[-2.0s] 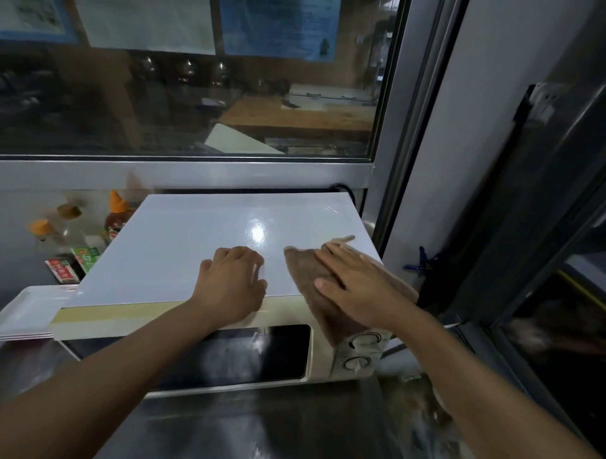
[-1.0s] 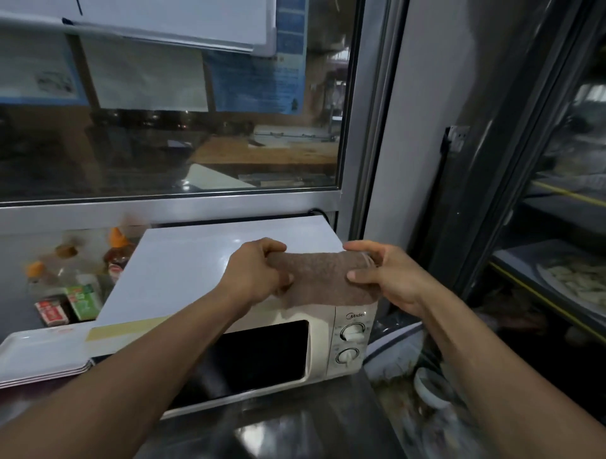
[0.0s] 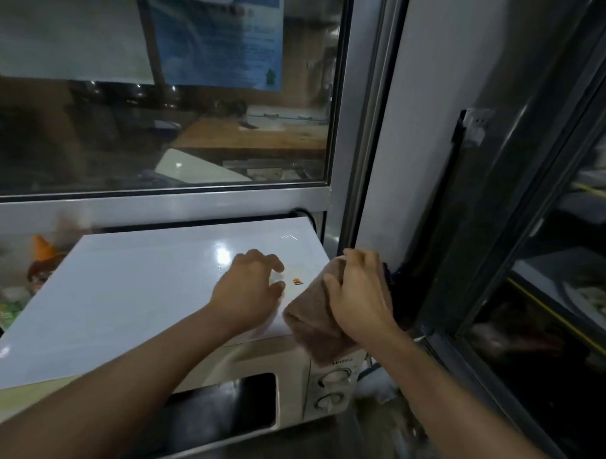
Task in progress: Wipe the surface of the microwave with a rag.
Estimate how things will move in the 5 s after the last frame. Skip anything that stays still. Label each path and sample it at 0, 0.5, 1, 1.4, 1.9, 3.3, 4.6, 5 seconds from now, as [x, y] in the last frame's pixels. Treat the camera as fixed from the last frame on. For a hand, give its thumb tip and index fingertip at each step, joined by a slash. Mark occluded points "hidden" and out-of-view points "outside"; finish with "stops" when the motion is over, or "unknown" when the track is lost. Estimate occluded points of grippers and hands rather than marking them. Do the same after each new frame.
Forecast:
brown rag: [319, 312] [298, 264] [295, 235] [297, 240] [205, 249] [110, 257] [97, 270] [137, 263]
left hand: [282, 275]/[283, 262] [241, 248]/[242, 235] [241, 249]/[242, 233] [209, 244]/[212, 229] [154, 260]/[156, 243] [47, 308]/[57, 282] [14, 342]/outside [28, 326]/[41, 304]
right hand: [326, 270]/[342, 249] [304, 241]/[313, 236] [299, 218]/[300, 216] [295, 229]/[296, 213] [203, 235]/[203, 220] [93, 240]/[83, 228] [81, 266]/[74, 250] [127, 265]/[112, 250]

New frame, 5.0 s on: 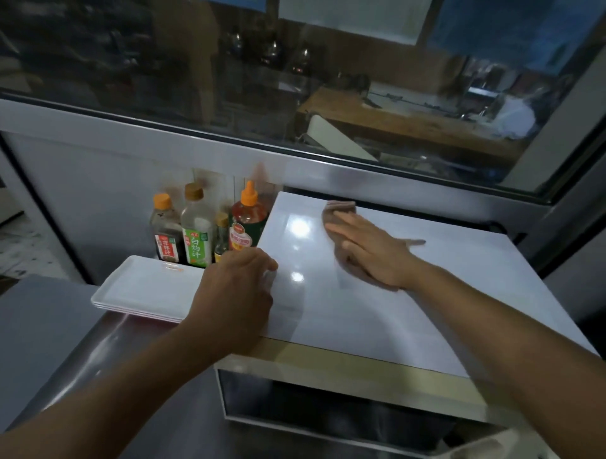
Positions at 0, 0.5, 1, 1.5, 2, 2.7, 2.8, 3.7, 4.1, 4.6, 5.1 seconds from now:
brown rag: [345, 238] [396, 255] [459, 268] [504, 278] [587, 365] [553, 359] [530, 347] [351, 320] [325, 292] [285, 297] [268, 246]
left hand: [268, 276]/[276, 257] [328, 286]/[332, 268] [406, 297]/[406, 283] [468, 319]/[470, 296] [474, 333]/[473, 315] [406, 343]/[407, 315] [373, 336]/[372, 307] [276, 335]/[275, 302] [258, 339]/[255, 300] [243, 340]/[238, 300] [211, 347]/[204, 308]
right hand: [337, 238]/[321, 217] [394, 255]/[377, 233] [456, 268]/[437, 240] [512, 275]/[494, 250] [585, 357]/[588, 314] [558, 359]/[547, 314] [532, 345]/[528, 305] [360, 323]/[348, 280] [320, 295]/[313, 261] [283, 298]/[274, 261] [263, 237]/[251, 238]

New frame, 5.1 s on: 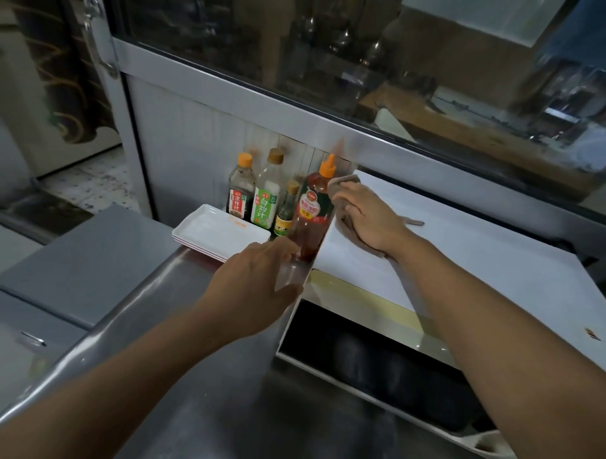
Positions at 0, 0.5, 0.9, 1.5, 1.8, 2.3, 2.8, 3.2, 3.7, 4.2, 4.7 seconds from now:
brown rag: [347, 213] [309, 269] [402, 304] [457, 329] [566, 381] outside outside outside outside [604, 422] [553, 448]
left hand: [304, 278]/[301, 247] [290, 290]/[289, 254] [300, 303]/[304, 254] [379, 320]/[391, 292] [379, 318]/[393, 301] [506, 366]/[521, 353] [553, 391]/[546, 370] [564, 394]/[547, 370] [547, 387]/[557, 368] [545, 387]/[557, 367] [551, 390]/[562, 368]
right hand: [345, 204]/[331, 203] [305, 291]/[293, 267] [398, 328]/[405, 291] [452, 349]/[458, 307] [561, 394]/[563, 355] outside outside outside outside [554, 409]/outside [531, 442]/[560, 445]

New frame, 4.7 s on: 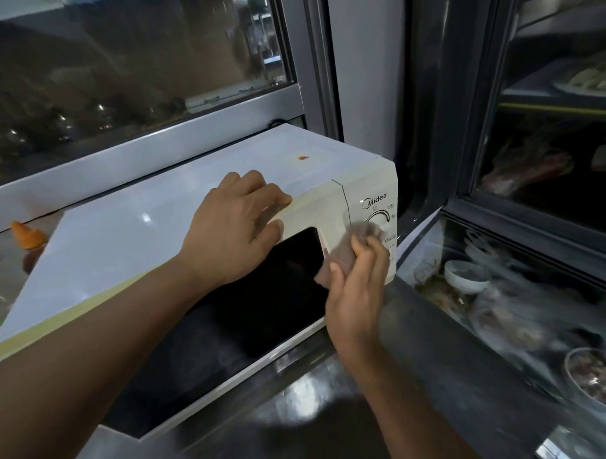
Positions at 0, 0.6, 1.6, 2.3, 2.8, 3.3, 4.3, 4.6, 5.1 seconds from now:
brown rag: [347, 248] [350, 299] [382, 214] [372, 254] [394, 277] [394, 281] [363, 255] [362, 298] [361, 294]
right hand: [334, 260]/[349, 242] [339, 306]/[360, 282] [380, 204]/[401, 185] [371, 255]/[372, 252] [401, 272]/[401, 263] [394, 274]/[398, 271] [369, 262]/[370, 234] [370, 305]/[372, 284] [365, 299]/[366, 277]

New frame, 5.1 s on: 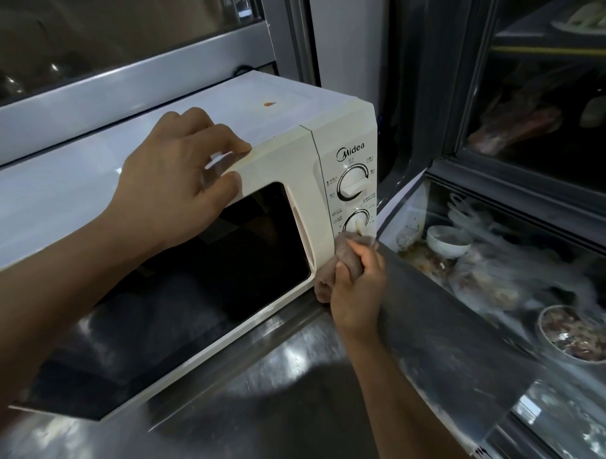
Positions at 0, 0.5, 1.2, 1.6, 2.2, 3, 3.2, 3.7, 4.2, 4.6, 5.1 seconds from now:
brown rag: [339, 260] [365, 266] [382, 135] [311, 120] [300, 177] [319, 221] [325, 253] [324, 275] [356, 259] [314, 291] [283, 305]
left hand: [232, 168]/[245, 138] [233, 168]/[243, 140] [232, 167]/[244, 146] [229, 173]/[240, 146] [208, 186]/[219, 168] [192, 213]/[217, 158] [194, 214]/[216, 158] [196, 214]/[214, 159] [198, 214]/[214, 161] [194, 213]/[213, 159] [86, 271]/[106, 219]
right hand: [343, 265]/[345, 242] [375, 245]/[377, 231] [374, 121]/[375, 96] [334, 133]/[308, 120] [294, 216]/[303, 187] [305, 243]/[327, 221] [313, 270]/[332, 250] [323, 279]/[336, 266] [364, 250]/[373, 244] [335, 272]/[343, 268] [299, 291]/[315, 291]

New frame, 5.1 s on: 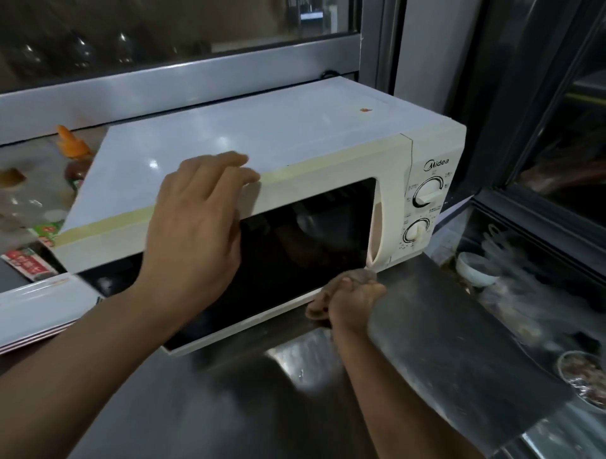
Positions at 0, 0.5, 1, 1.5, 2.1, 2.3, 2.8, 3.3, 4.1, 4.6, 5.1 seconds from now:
brown rag: [333, 290] [304, 307] [340, 293] [276, 319] [204, 347] [167, 364] [179, 339] [122, 294] [163, 344] [198, 255] [183, 259]
left hand: [223, 218]/[246, 180] [182, 228]/[199, 198] [176, 229]/[197, 195] [128, 230]/[156, 194] [63, 249]/[101, 222] [53, 248]/[99, 219] [43, 239]/[81, 222] [37, 240]/[83, 224] [35, 251]/[84, 225] [111, 216]/[141, 195] [129, 204]/[177, 191]
right hand: [352, 279]/[364, 283] [327, 294]/[329, 294] [354, 283]/[364, 276] [299, 299]/[307, 300] [220, 339]/[228, 339] [188, 347]/[199, 349] [167, 366]/[182, 337] [111, 303]/[123, 286] [153, 346]/[161, 333] [192, 264]/[219, 235] [174, 265]/[209, 233]

